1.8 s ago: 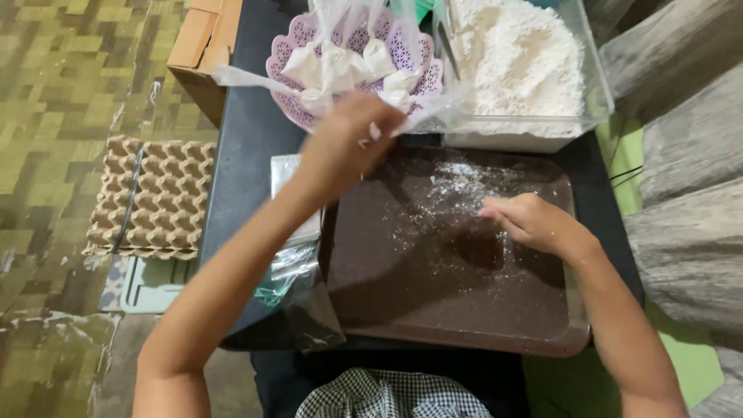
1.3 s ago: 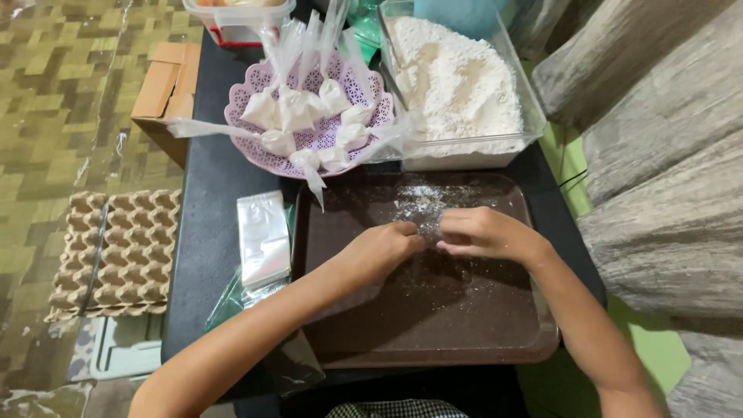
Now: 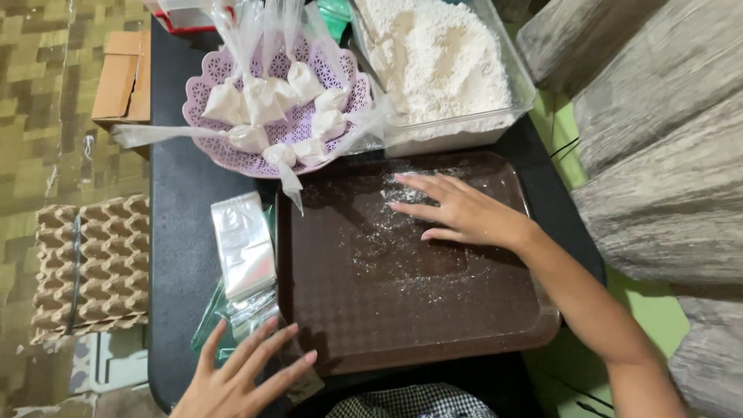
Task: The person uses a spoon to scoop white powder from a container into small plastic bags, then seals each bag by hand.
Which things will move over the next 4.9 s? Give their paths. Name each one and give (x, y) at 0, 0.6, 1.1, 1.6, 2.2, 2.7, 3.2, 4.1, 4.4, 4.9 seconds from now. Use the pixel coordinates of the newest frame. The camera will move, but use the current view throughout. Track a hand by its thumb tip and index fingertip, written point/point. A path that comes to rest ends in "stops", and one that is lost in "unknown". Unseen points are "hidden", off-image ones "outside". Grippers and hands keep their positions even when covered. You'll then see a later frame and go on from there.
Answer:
clear plastic bag being filled: (279, 348) (262, 334) (286, 310) (411, 273) (460, 238) (465, 243) (454, 245) (435, 236) (427, 222) (416, 217)
left hand: (280, 381)/(314, 348) (278, 368)/(271, 373) (286, 324)/(274, 330) (405, 168)/(402, 161) (465, 159)/(458, 156) (456, 140)/(456, 143) (454, 154)/(448, 158) (457, 165)/(448, 165) (469, 187)/(463, 164) (460, 172)/(458, 176)
right hand: (424, 236)/(393, 206) (420, 233)/(391, 192) (426, 208)/(419, 195) (490, 175)/(477, 164) (457, 157)/(460, 154) (466, 146)/(461, 161) (447, 164)/(455, 161) (453, 159)/(455, 159) (468, 160)/(484, 170) (459, 161)/(456, 156)

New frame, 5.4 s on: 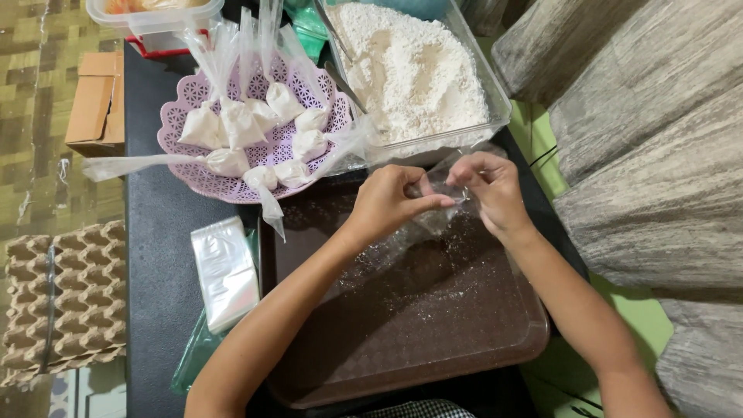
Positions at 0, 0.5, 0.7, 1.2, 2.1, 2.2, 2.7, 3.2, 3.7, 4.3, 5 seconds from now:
clear plastic bag being filled: (427, 221) (428, 230) (434, 214) (447, 195) (436, 198) (438, 198) (457, 185) (461, 184) (456, 188) (464, 174) (447, 182)
left hand: (452, 204)/(431, 205) (447, 199)/(434, 199) (447, 186)/(423, 205) (445, 208)/(433, 205) (444, 196)/(436, 195) (446, 197)/(427, 196) (447, 242)/(433, 229) (458, 229)/(449, 214) (445, 199)/(440, 201) (443, 220)/(427, 216) (407, 130)/(401, 117)
right hand: (458, 169)/(459, 179) (454, 183)/(456, 189) (456, 176)/(459, 185) (479, 151)/(474, 154) (464, 165)/(442, 162) (456, 171)/(441, 167) (487, 151)/(485, 154) (488, 151)/(486, 161) (492, 147)/(485, 150) (512, 135)/(503, 130) (432, 92)/(442, 96)

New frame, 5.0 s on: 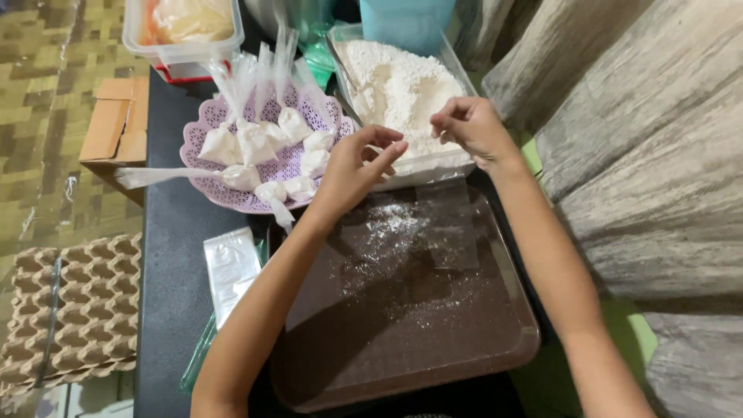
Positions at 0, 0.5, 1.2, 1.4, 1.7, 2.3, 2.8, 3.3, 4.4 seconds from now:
clear plastic bag being filled: (443, 197) (442, 189) (429, 177) (427, 174) (422, 181) (425, 174) (431, 172) (432, 173) (434, 179)
metal spoon: (346, 107) (346, 107) (346, 107) (346, 107) (346, 107) (346, 107) hidden hidden (365, 127)
left hand: (408, 147)/(403, 137) (406, 107)/(407, 91) (402, 122)/(391, 125) (403, 120)/(390, 126) (402, 115)/(392, 124) (408, 116)/(399, 121) (396, 105)/(393, 109) (401, 107)/(396, 110) (345, 95)/(359, 100)
right hand: (429, 118)/(438, 121) (417, 134)/(425, 135) (416, 116)/(423, 83) (410, 124)/(412, 107) (405, 142)/(433, 142) (396, 134)/(404, 109) (404, 138)/(428, 140) (412, 125)/(425, 133) (413, 134)/(425, 144)

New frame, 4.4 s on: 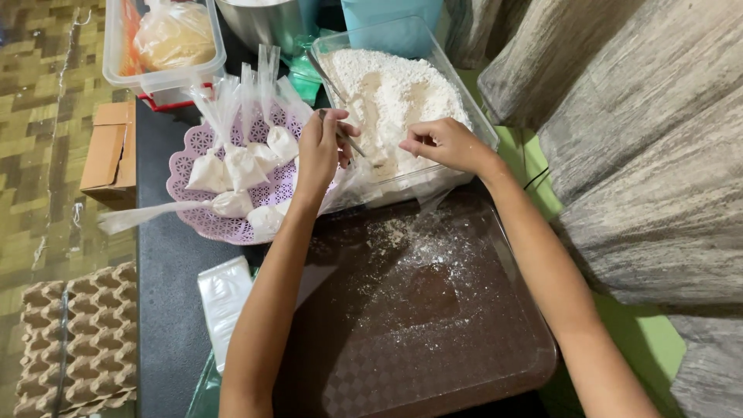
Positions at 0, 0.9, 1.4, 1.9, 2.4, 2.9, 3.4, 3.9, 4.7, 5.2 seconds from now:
clear plastic bag being filled: (432, 192) (433, 186) (440, 185) (438, 186) (439, 188) (439, 190) (436, 186) (435, 182) (433, 172) (443, 170)
metal spoon: (354, 145) (337, 133) (352, 130) (334, 128) (319, 115) (327, 125) (354, 115) (356, 107) (305, 91) (340, 117)
left hand: (331, 112)/(346, 116) (276, 97)/(294, 94) (315, 104)/(331, 96) (273, 105)/(289, 94) (243, 97)/(257, 86) (262, 93)/(279, 86) (310, 88)/(326, 79) (315, 103)/(332, 99) (236, 100)/(255, 94) (297, 98)/(312, 96)
right hand: (405, 147)/(420, 155) (402, 132)/(417, 136) (403, 132)/(414, 137) (404, 133)/(415, 140) (403, 139)/(417, 144) (400, 146)/(413, 150) (399, 139)/(407, 143) (402, 131)/(405, 131) (420, 111)/(426, 118) (431, 106)/(438, 118)

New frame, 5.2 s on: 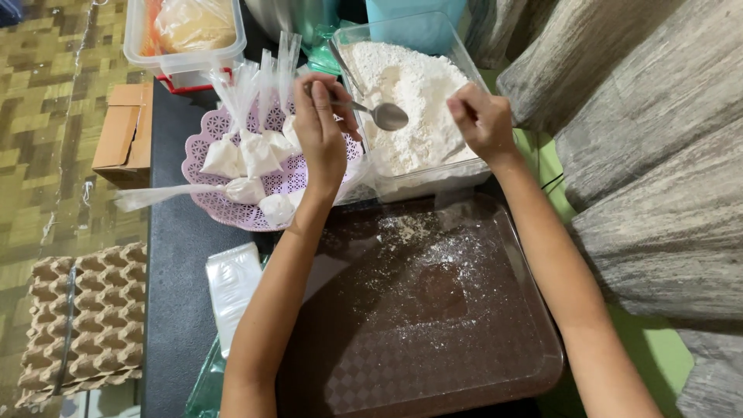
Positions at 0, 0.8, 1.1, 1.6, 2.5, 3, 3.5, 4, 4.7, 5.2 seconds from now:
metal spoon: (362, 108) (363, 130) (345, 112) (335, 101) (346, 116) (366, 117) (389, 110) (399, 116) (356, 102) (349, 99)
left hand: (321, 86)/(335, 85) (308, 96)/(325, 92) (280, 90)/(296, 83) (267, 85)/(283, 80) (285, 79)/(302, 79) (316, 74)/(334, 72) (354, 95)/(373, 93) (362, 99)/(381, 95) (295, 77)/(317, 72) (288, 77)/(308, 72)
right hand: (452, 102)/(457, 116) (419, 123)/(433, 127) (419, 125)/(433, 129) (420, 130)/(436, 132) (415, 140)/(423, 142) (415, 140)/(416, 136) (422, 128)/(429, 126) (420, 130)/(435, 125) (424, 124)/(432, 128) (423, 124)/(431, 127)

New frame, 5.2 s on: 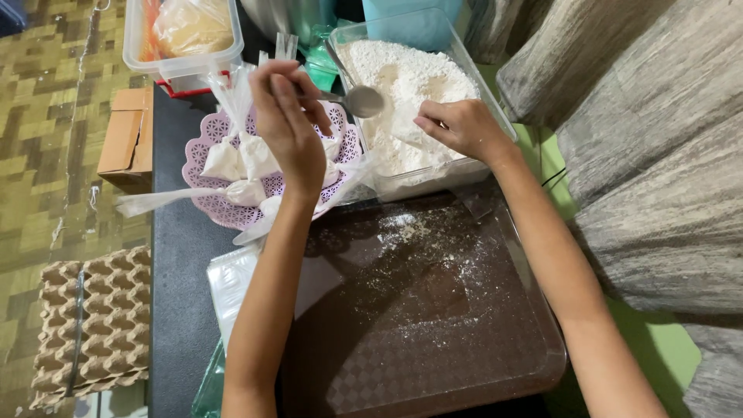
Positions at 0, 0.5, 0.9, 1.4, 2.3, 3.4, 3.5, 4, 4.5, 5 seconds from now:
metal spoon: (340, 99) (376, 123) (369, 132) (352, 118) (347, 116) (328, 103) (327, 104) (328, 111) (329, 113) (342, 117)
left hand: (278, 78)/(299, 73) (349, 102)/(363, 98) (333, 101)/(348, 98) (305, 95)/(320, 88) (289, 94)/(304, 89) (252, 86)/(265, 79) (252, 86)/(265, 78) (254, 83)/(269, 78) (257, 82)/(270, 81) (275, 80)/(290, 82)

